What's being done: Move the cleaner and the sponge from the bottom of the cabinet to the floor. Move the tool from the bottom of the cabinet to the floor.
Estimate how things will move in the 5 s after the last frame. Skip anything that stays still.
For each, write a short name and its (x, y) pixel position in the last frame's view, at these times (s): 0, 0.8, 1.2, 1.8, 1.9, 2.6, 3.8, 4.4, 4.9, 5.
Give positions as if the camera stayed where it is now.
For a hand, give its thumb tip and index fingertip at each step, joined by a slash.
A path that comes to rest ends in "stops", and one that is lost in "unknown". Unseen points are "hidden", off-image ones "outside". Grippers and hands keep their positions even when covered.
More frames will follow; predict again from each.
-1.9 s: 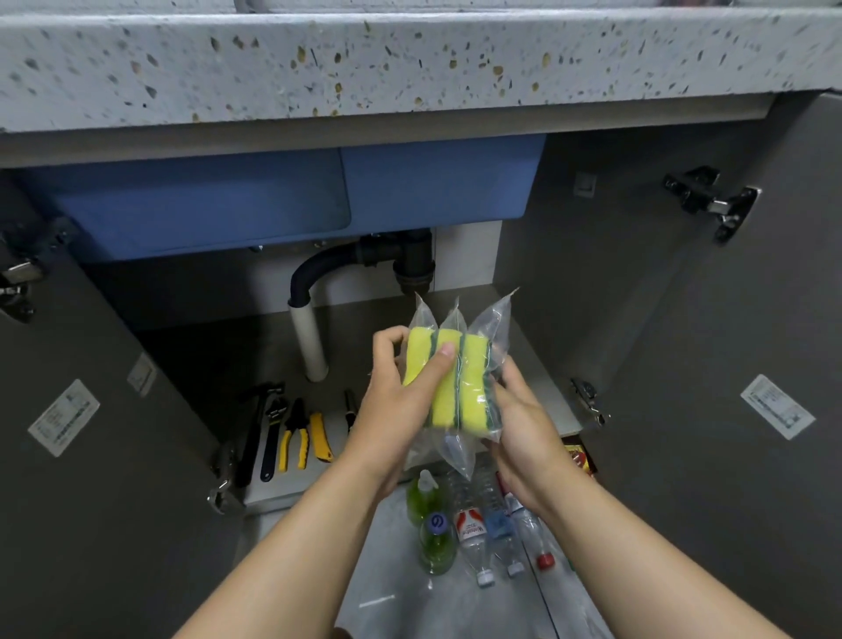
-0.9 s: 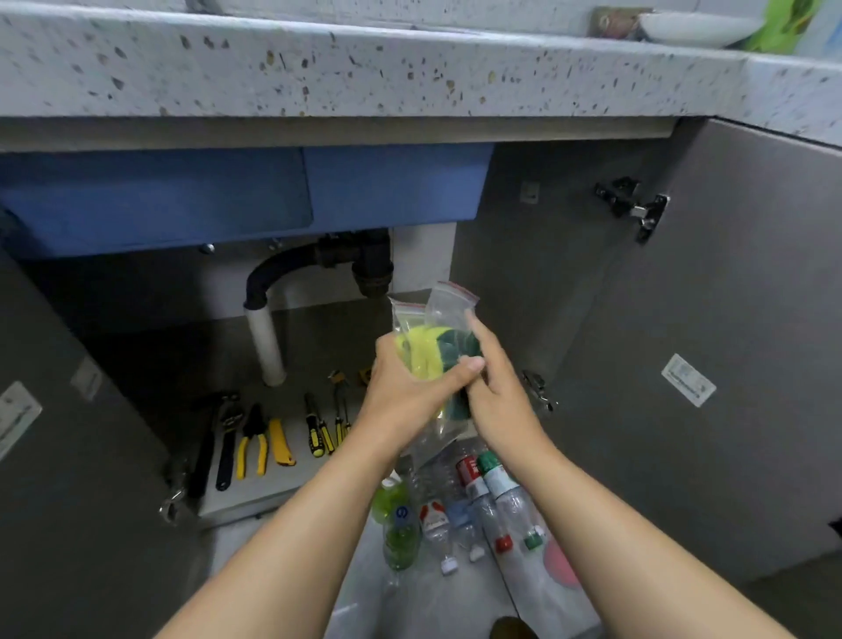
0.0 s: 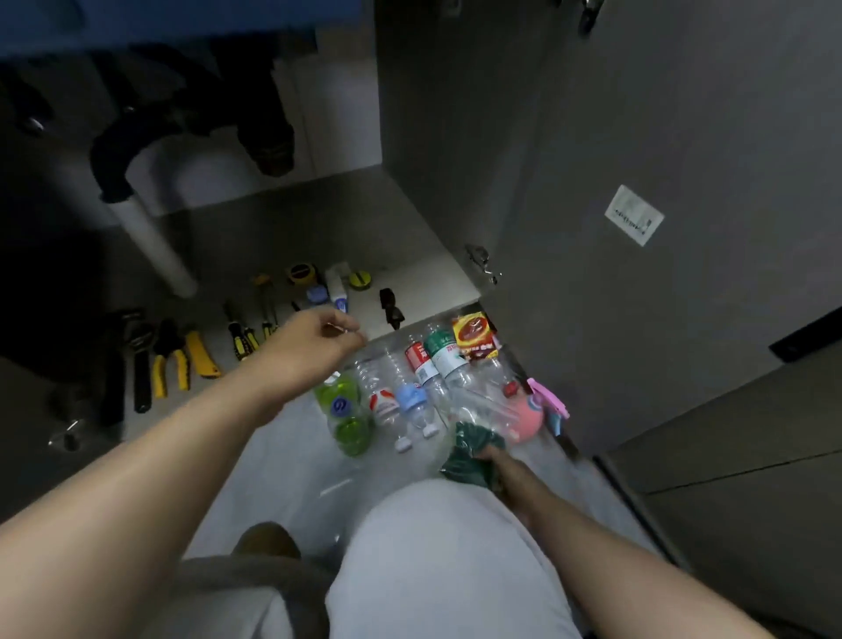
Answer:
black plastic fitting: (391, 308) (391, 308) (391, 308) (379, 302) (379, 302) (263, 336) (221, 434) (230, 418) (198, 410) (198, 410)
yellow-labelled tape roll: (360, 279) (360, 279) (360, 279) (360, 279) (360, 279) (356, 282) (278, 431) (286, 405) stops
left hand: (368, 333)/(366, 332) (380, 374)/(384, 369) (342, 377)/(343, 376) (287, 335)/(297, 330) (291, 329)/(300, 324) (265, 340)/(263, 333) (227, 449)/(227, 439) (226, 446)/(218, 428) (245, 391)/(255, 378) (251, 365)/(264, 353)
right hand: (474, 465)/(461, 464) (466, 441)/(469, 478) (407, 388)/(411, 399) (382, 318)/(382, 299) (384, 318)/(382, 306) (358, 294)/(345, 277) (280, 448)/(273, 421) (284, 451)/(282, 420) (261, 335)/(258, 346) (318, 307)/(315, 312)

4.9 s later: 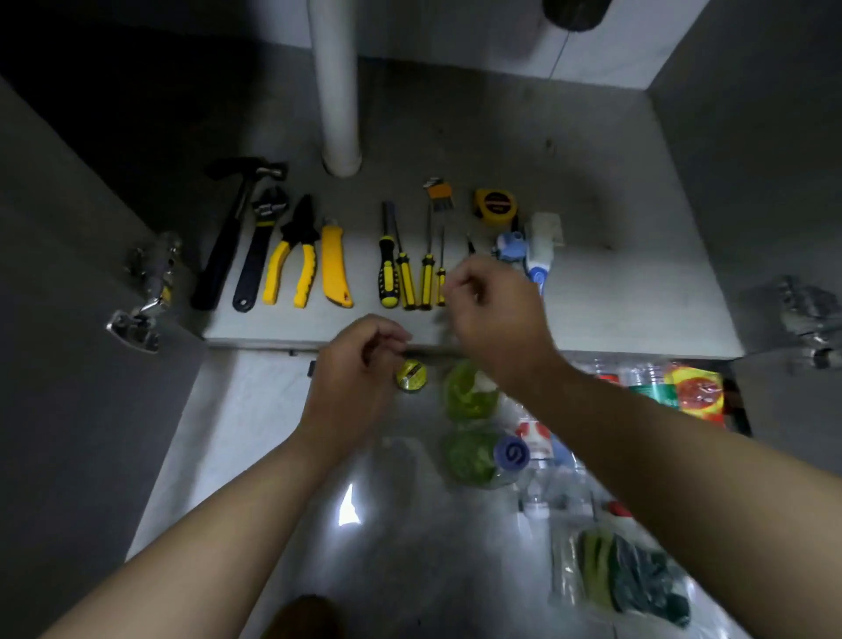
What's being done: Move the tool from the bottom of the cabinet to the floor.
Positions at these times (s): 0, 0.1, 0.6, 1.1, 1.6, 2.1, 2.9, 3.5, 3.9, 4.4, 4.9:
blue and white brush: (541, 250) (541, 250) (540, 266) (449, 264) (299, 400) (258, 408) stops
white plastic fitting: (513, 285) (513, 285) (513, 285) (513, 285) (513, 285) (513, 285) (512, 288) (460, 308) (396, 340) (330, 418) (317, 396)
blue plastic fitting: (510, 246) (510, 246) (510, 246) (510, 246) (510, 246) (510, 246) (510, 246) (510, 246) (507, 253) (507, 263) (372, 393)
left hand: (387, 354)/(409, 341) (410, 318)/(438, 312) (465, 310)/(485, 297) (449, 296)/(457, 292) (292, 427)/(301, 420) (255, 445)/(264, 417) (385, 327)/(405, 312) (458, 360)/(436, 291) (416, 356)/(403, 326) (340, 429)/(341, 410) (324, 402)/(317, 394)
right hand: (453, 285)/(441, 301) (536, 272)/(529, 278) (523, 308)/(545, 313) (450, 334)/(467, 329) (437, 313)/(424, 319) (440, 321)/(425, 328) (503, 306)/(529, 270) (445, 324)/(465, 298) (487, 264)/(493, 238) (514, 264)/(514, 251) (366, 394)/(360, 388)

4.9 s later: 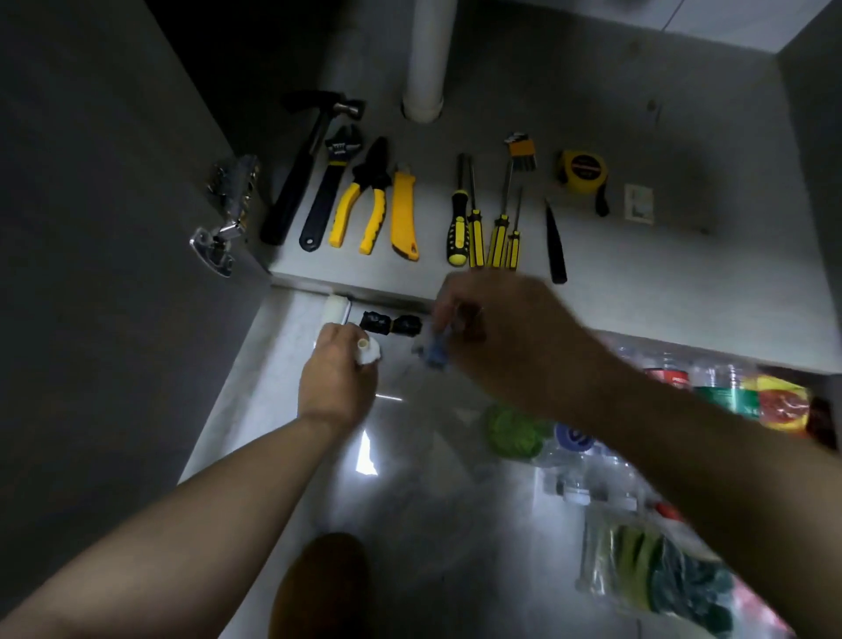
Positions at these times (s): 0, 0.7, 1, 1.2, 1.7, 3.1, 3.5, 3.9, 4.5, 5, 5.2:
blue plastic fitting: (435, 350) (521, 501) (531, 512) stops
hex key set in orange holder: (522, 150) (522, 150) (522, 150) (522, 150) (525, 151) (454, 391) (414, 438) (392, 409) (373, 380) stops
yellow tape measure: (583, 170) (583, 170) (583, 170) (583, 170) (583, 170) (578, 586) (548, 541) (563, 548) stops
left hand: (375, 356)/(369, 346) (406, 385)/(420, 375) (463, 339)/(486, 331) (522, 265)/(544, 259) (520, 162)/(525, 119) (458, 391)/(459, 378) (405, 450)/(415, 436) (375, 418)/(377, 412) (366, 404)/(365, 383) (359, 225)/(359, 198) (342, 197)/(323, 155)
right hand: (435, 350)/(432, 342) (544, 532)/(508, 504) (605, 477)/(591, 480) (643, 317)/(629, 326) (582, 207)/(595, 150) (576, 630)/(592, 572) (565, 566)/(563, 545) (603, 564)/(592, 540) (622, 473)/(607, 470) (631, 360)/(615, 365) (604, 303)/(588, 306)

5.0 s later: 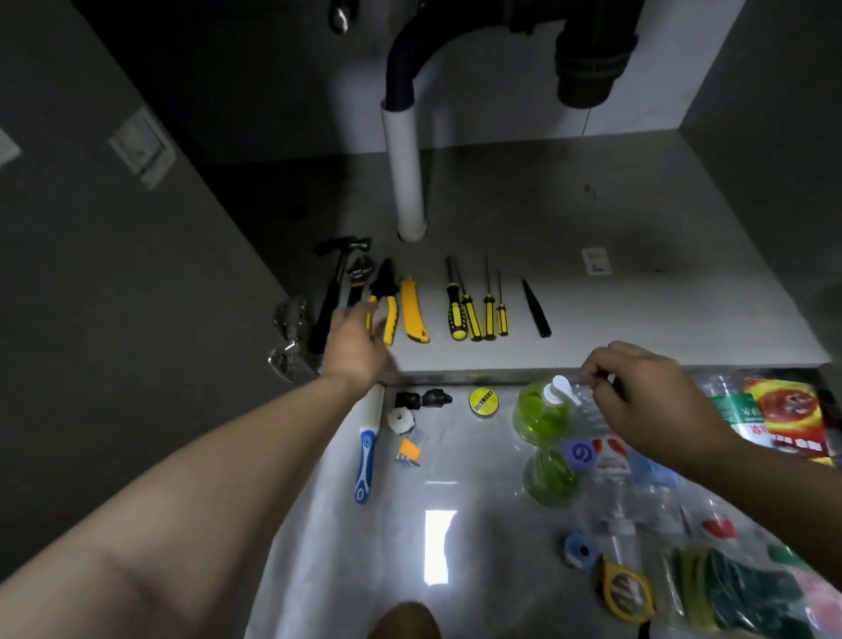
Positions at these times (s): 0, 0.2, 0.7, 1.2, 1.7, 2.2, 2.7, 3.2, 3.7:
black-handled claw hammer: (333, 292) (333, 292) (339, 269) (459, 303) (559, 449) outside outside (564, 620) (564, 620)
left hand: (377, 324)/(375, 305) (363, 306)/(346, 281) (350, 309)/(335, 305) (461, 366)/(462, 329) (417, 417)/(430, 414) (414, 417)/(422, 415) (421, 415)/(435, 413) (368, 324)/(349, 298) (361, 331)/(351, 326)
right hand: (597, 380)/(584, 385) (565, 341)/(552, 346) (525, 324)/(508, 326) (458, 324)/(467, 320) (580, 489)/(574, 493) outside outside/(609, 637) (492, 384)/(484, 393) (476, 365)/(466, 375)

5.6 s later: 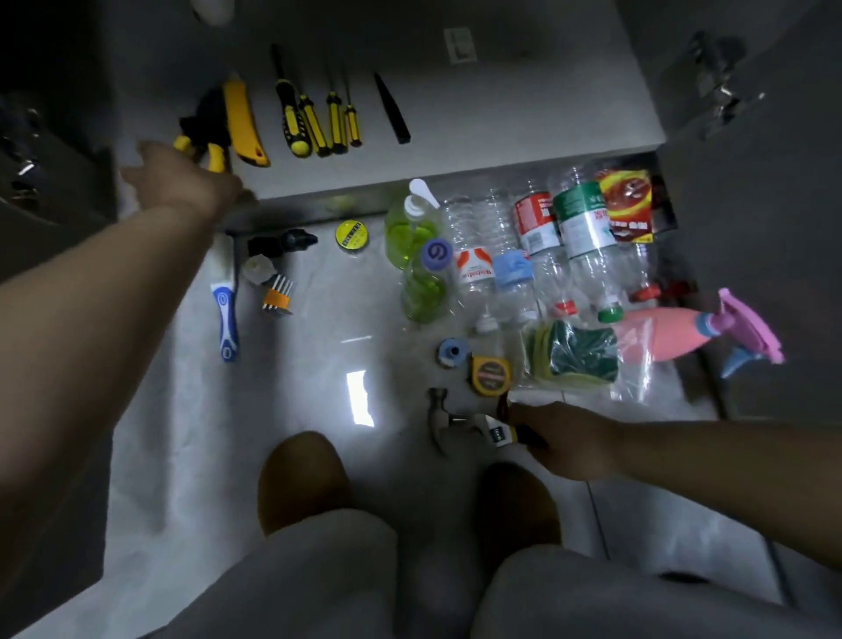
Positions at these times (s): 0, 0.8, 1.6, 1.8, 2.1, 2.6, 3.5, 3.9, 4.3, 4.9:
adjustable wrench: (516, 433) (439, 417) stops
yellow-handled pliers: (204, 136) (330, 303) (354, 313) (322, 298) stops
yellow utility knife: (243, 121) (243, 121) (243, 121) (243, 121) (238, 97) (242, 155) (233, 339) (219, 338) (202, 334) (156, 324)
black tweezers: (392, 109) (392, 109) (392, 109) (392, 109) (390, 103) (348, 67) (324, 309) (312, 308) stops
left hand: (238, 178)/(175, 168) (351, 349)/(321, 327) (363, 332)/(339, 312) (296, 218)/(293, 203) (277, 124)/(245, 83) (256, 187)/(232, 143) (262, 373)/(242, 345) (264, 365)/(233, 346) (262, 202)/(253, 176) (299, 133)/(290, 130)
right hand: (529, 441)/(503, 424) (466, 427)/(459, 428) (421, 312)/(404, 315) (409, 146)/(393, 154) (394, 118)/(408, 107) (362, 100)/(366, 108) (319, 328)/(342, 311) (311, 316)/(310, 316) (304, 153)/(290, 169) (359, 122)/(375, 112)

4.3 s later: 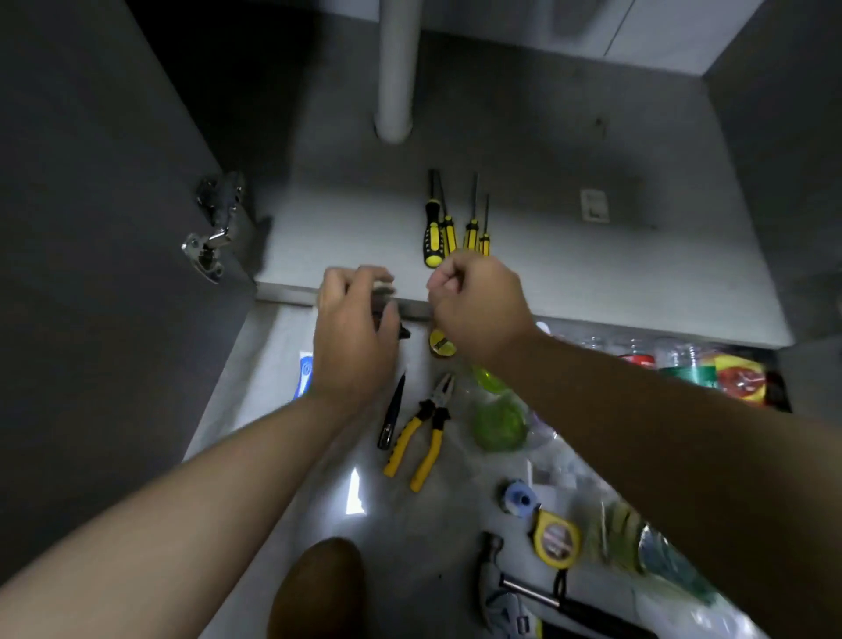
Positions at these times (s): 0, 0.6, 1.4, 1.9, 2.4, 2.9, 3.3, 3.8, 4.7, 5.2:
yellow utility knife: (311, 433) (304, 454) stops
thick black-and-yellow screwdriver: (433, 228) (437, 217) (346, 429) (345, 437) (340, 447) stops
small yellow screwdriver: (485, 235) (489, 234) (433, 479) (465, 472) (472, 473) stops
yellow flathead screwdriver: (449, 227) (449, 227) (449, 227) (449, 227) (449, 227) (443, 230) (371, 331) (251, 452) (257, 537) (257, 537)
yellow Phillips screwdriver: (472, 227) (472, 227) (472, 227) (472, 227) (472, 227) (472, 230) (437, 249) (370, 453) (362, 498) (362, 498)
left hand: (391, 304)/(391, 279) (436, 248)/(428, 242) (351, 473)/(344, 451) (343, 473)/(338, 447) (414, 307)/(411, 286) (435, 254)/(425, 246) (359, 372)/(360, 354) (255, 487)/(248, 478) (423, 397)/(434, 381) outside
right hand: (453, 280)/(434, 289) (490, 250)/(505, 244) (418, 490)/(434, 475) (463, 498)/(474, 480) (451, 340)/(448, 355) (467, 249)/(482, 254) (432, 279)/(445, 279) (353, 487)/(372, 478) (475, 467)/(463, 470) outside

